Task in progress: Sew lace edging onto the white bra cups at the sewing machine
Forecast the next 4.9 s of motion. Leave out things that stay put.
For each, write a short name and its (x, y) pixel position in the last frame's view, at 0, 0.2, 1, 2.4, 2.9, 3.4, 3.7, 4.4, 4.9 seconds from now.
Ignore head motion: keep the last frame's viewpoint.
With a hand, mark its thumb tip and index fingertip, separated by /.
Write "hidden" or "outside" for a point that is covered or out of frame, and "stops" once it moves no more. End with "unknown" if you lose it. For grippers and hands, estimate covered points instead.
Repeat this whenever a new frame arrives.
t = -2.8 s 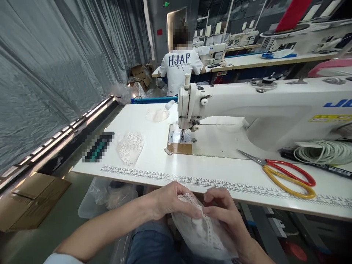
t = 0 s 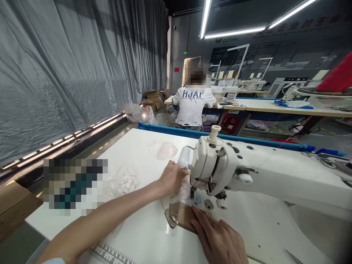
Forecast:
white lace bra cup: (181, 194) (181, 189) outside hidden hidden hidden hidden hidden hidden
white lace bra cup: (120, 183) (120, 183) (120, 183) (132, 190) (136, 256) outside outside outside outside
left hand: (181, 178)/(184, 185) (189, 176)/(183, 177) outside (131, 171)/(128, 169) outside outside outside outside unknown
right hand: (197, 219)/(193, 206) (199, 219)/(194, 209) outside unknown

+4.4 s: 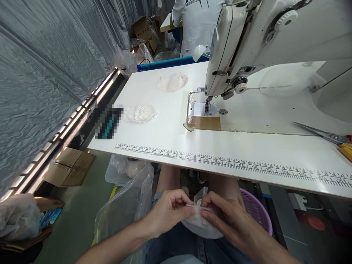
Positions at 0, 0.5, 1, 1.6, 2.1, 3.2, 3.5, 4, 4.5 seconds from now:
white lace bra cup: (203, 223) (198, 223) (200, 216) (202, 218) (204, 221) (208, 226) (210, 230) (211, 230) (213, 224)
white lace bra cup: (198, 205) (203, 212) (195, 210) (197, 212) (203, 217) (206, 217) (207, 221) (206, 220) (207, 214)
left hand: (202, 211)/(192, 211) (198, 217)/(194, 216) (200, 221)/(198, 209) (202, 219)/(200, 215) (199, 217)/(197, 216) (211, 225)/(206, 222) (209, 236)/(206, 229) (209, 226)/(205, 225) (208, 221)/(204, 219)
right hand: (204, 211)/(205, 215) (207, 238)/(195, 203) (201, 213)/(205, 220) (205, 217)/(205, 217) (211, 229)/(216, 229) (212, 226)/(217, 232) (211, 226)/(214, 231) (211, 226)/(217, 233) (212, 222)/(219, 232)

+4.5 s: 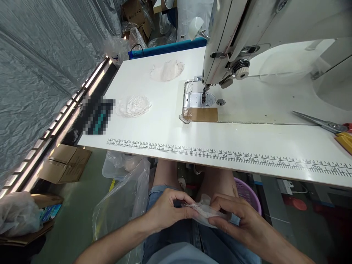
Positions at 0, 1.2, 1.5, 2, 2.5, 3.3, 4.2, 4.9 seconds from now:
white lace bra cup: (208, 216) (206, 221) (206, 217) (206, 214) (205, 214) (205, 214) (209, 218) (248, 171)
white lace bra cup: (202, 208) (204, 213) (204, 207) (205, 205) (205, 207) (204, 207) (204, 212) (184, 199)
left hand: (203, 214)/(200, 211) (205, 214)/(202, 210) (205, 210)/(203, 210) (205, 208)/(204, 207) (206, 205)/(203, 205) (208, 207)/(206, 206) (207, 214)/(204, 207) (186, 192)/(187, 191)
right hand: (207, 214)/(214, 223) (212, 222)/(223, 229) (209, 221)/(219, 226) (212, 215)/(221, 225) (211, 214)/(217, 222) (209, 213)/(219, 222) (206, 217)/(205, 208) unknown

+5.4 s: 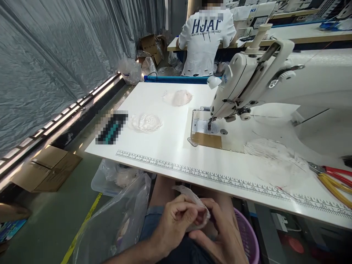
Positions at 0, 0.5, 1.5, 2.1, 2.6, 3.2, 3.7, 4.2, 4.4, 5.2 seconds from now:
white lace bra cup: (195, 208) (205, 237) (206, 234) (203, 229) (204, 222) (204, 230) (207, 228) (203, 237) (208, 236) (222, 233)
left hand: (199, 208)/(206, 213) (203, 226)/(199, 224) (217, 238)/(208, 237) (221, 238)/(212, 234) (217, 226)/(209, 226) (218, 235)/(207, 238) (223, 233)/(212, 235) (217, 242)/(214, 246) (223, 241)/(213, 243) (239, 242)/(221, 239)
right hand: (190, 224)/(193, 206) (208, 221)/(204, 226) (217, 229)/(213, 227) (219, 234)/(215, 236) (228, 234)/(232, 251) (229, 232)/(228, 242) (229, 240)/(227, 246) (213, 229)/(207, 231) (224, 222)/(225, 234) outside/(267, 262)

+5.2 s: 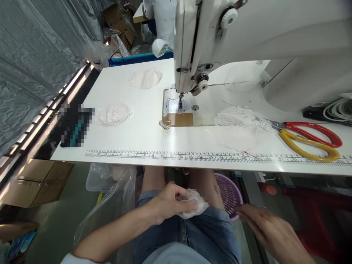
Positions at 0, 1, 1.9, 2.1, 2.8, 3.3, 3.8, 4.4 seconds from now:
white lace bra cup: (193, 204) (195, 207) (192, 214) (193, 217) (193, 219) (190, 217) stops
left hand: (205, 208)/(195, 208) (207, 216)/(200, 212) (194, 217)/(184, 214) (186, 228)/(183, 219) (195, 223)/(189, 221) (182, 229)/(185, 219) (191, 231)/(187, 221) (190, 219)/(188, 217)
right hand: (247, 216)/(237, 214) (245, 213)/(235, 194) (193, 211)/(200, 219) (195, 212)/(204, 220) (192, 212)/(204, 225) (191, 212)/(200, 218) (188, 211)/(198, 220) (189, 210)/(193, 219)

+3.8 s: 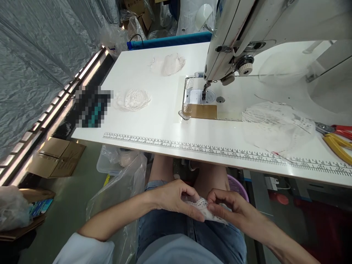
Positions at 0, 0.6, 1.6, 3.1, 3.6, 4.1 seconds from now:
white lace bra cup: (206, 210) (204, 209) (188, 179) (197, 118) (196, 110) (198, 105)
left hand: (207, 224)/(201, 214) (205, 213)/(201, 210) (194, 162)/(189, 162) (197, 103)/(206, 107) (199, 98)/(209, 94) (205, 105)/(205, 105)
right hand: (204, 205)/(213, 214) (206, 203)/(208, 213) (201, 160)/(212, 170) (222, 109)/(207, 110) (221, 107)/(207, 104) (218, 108)/(208, 103)

